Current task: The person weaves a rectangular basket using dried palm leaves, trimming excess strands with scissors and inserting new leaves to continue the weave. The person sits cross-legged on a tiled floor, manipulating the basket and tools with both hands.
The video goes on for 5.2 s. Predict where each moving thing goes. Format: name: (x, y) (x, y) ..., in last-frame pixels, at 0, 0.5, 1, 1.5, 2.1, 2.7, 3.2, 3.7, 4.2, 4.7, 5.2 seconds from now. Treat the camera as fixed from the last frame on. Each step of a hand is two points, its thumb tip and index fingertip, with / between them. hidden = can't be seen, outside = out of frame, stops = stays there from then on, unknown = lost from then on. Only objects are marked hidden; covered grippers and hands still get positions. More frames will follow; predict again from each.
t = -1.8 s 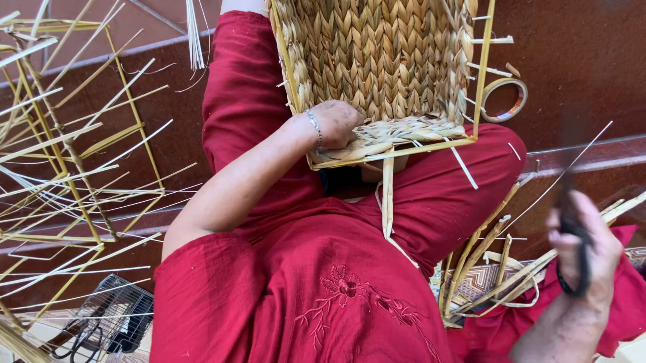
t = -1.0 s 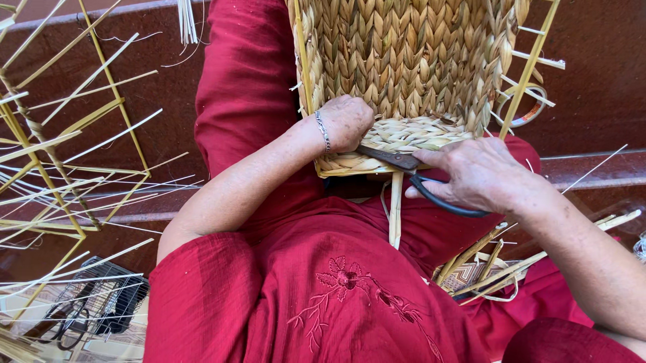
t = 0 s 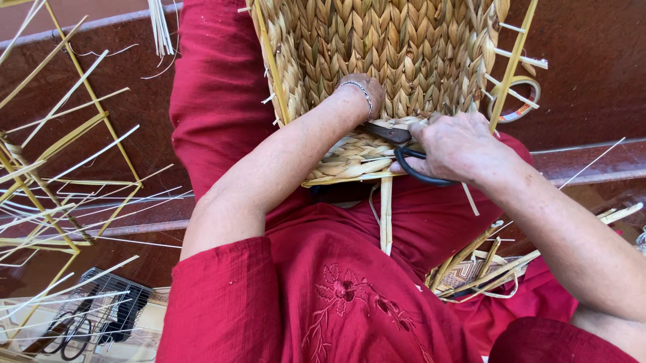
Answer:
large black-handled scissors: (400, 139) (391, 142) (446, 148) (437, 150) (385, 135) (409, 139) (474, 136) (461, 116) (445, 105) (434, 62) (436, 63)
rectangular woven basket: (382, 73) (385, 76) (379, 73) (369, 68) (380, 73) (371, 64) (364, 60) (362, 60) (354, 52) (358, 54) (356, 56)
left hand: (371, 106)/(376, 96) (362, 116)/(377, 99) (366, 119)/(371, 104) (351, 115)/(357, 100) (351, 109)/(358, 97) (374, 78)/(368, 64) (460, 19)/(450, 22) (448, 31)/(437, 39) outside outside outside
right hand: (394, 170)/(423, 141) (384, 167)/(413, 150) (445, 184)/(470, 144) (434, 190)/(463, 148) (377, 159)/(404, 140) (406, 169)/(417, 137) (498, 141)/(458, 164) (475, 117)/(449, 132) (460, 120)/(433, 120) (444, 61)/(422, 81) (438, 73)/(423, 88)

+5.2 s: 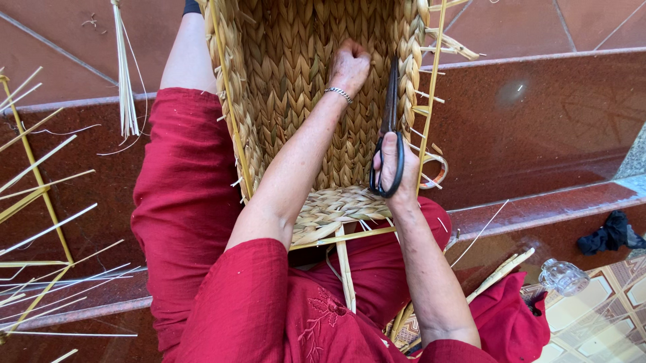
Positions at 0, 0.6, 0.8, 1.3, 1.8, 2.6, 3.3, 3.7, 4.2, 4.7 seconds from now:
large black-handled scissors: (390, 127) (392, 150) (394, 143) (414, 151) (372, 184) (328, 226) (323, 226) (367, 242) (431, 212) (414, 195)
rectangular woven basket: (319, 111) (324, 109) (322, 112) (351, 108) (351, 108) (358, 119) (356, 122) (350, 119) (329, 118) (334, 124)
left hand: (365, 51)/(366, 52) (392, 72)/(386, 77) (388, 75)/(382, 82) (388, 61)/(385, 37) (294, 104)/(294, 84) (296, 161)/(301, 150) (301, 159)/(305, 151) (331, 146)/(341, 140) (372, 167)/(377, 169) (378, 168)/(381, 162)
right hand: (392, 136)/(379, 144) (404, 159)/(381, 159) (402, 150)/(382, 154) (417, 159)/(401, 163) (371, 211)/(369, 182) (336, 246)/(332, 248) (328, 245)/(323, 248) (372, 284)/(377, 242) (433, 250)/(449, 207) (423, 203)/(434, 196)

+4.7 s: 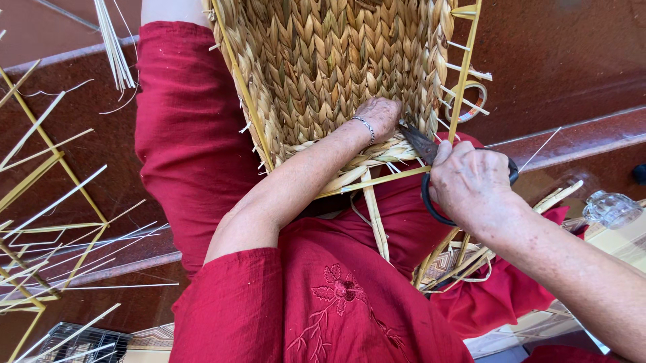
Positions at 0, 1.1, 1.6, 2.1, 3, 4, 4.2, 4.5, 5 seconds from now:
large black-handled scissors: (430, 153) (424, 151) (426, 158) (424, 140) (416, 139) (406, 141) (407, 142) (403, 147) (400, 145)
left hand: (390, 123)/(393, 116) (390, 125)/(395, 113) (389, 119)/(393, 102) (401, 116)/(400, 114) (377, 119)/(384, 113) (381, 120)/(387, 112) (374, 107)/(375, 107) (358, 121)/(359, 111) (367, 119)/(363, 115)
right hand: (441, 163)/(454, 153) (430, 184)/(451, 157) (445, 168)/(451, 159) (448, 156)/(453, 145) (434, 148)/(439, 137) (410, 170)/(424, 156) (411, 170)/(427, 160) (400, 192)/(428, 142) (395, 188)/(423, 139)

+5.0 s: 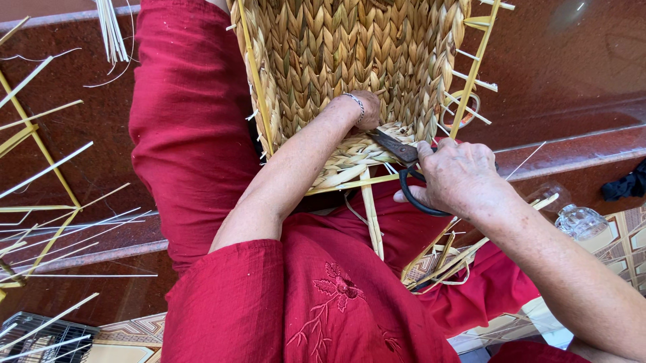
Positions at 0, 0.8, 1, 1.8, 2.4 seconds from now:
large black-handled scissors: (408, 155) (413, 161) (413, 161) (413, 173) (398, 171)
left hand: (369, 122)/(365, 118) (367, 102)/(370, 88) (357, 94)/(363, 84) (340, 139)/(340, 135) (338, 133)/(330, 136)
right hand: (399, 198)/(431, 151) (409, 189)/(430, 166) (404, 196)/(426, 155) (417, 217)/(422, 165) (411, 201)/(410, 165)

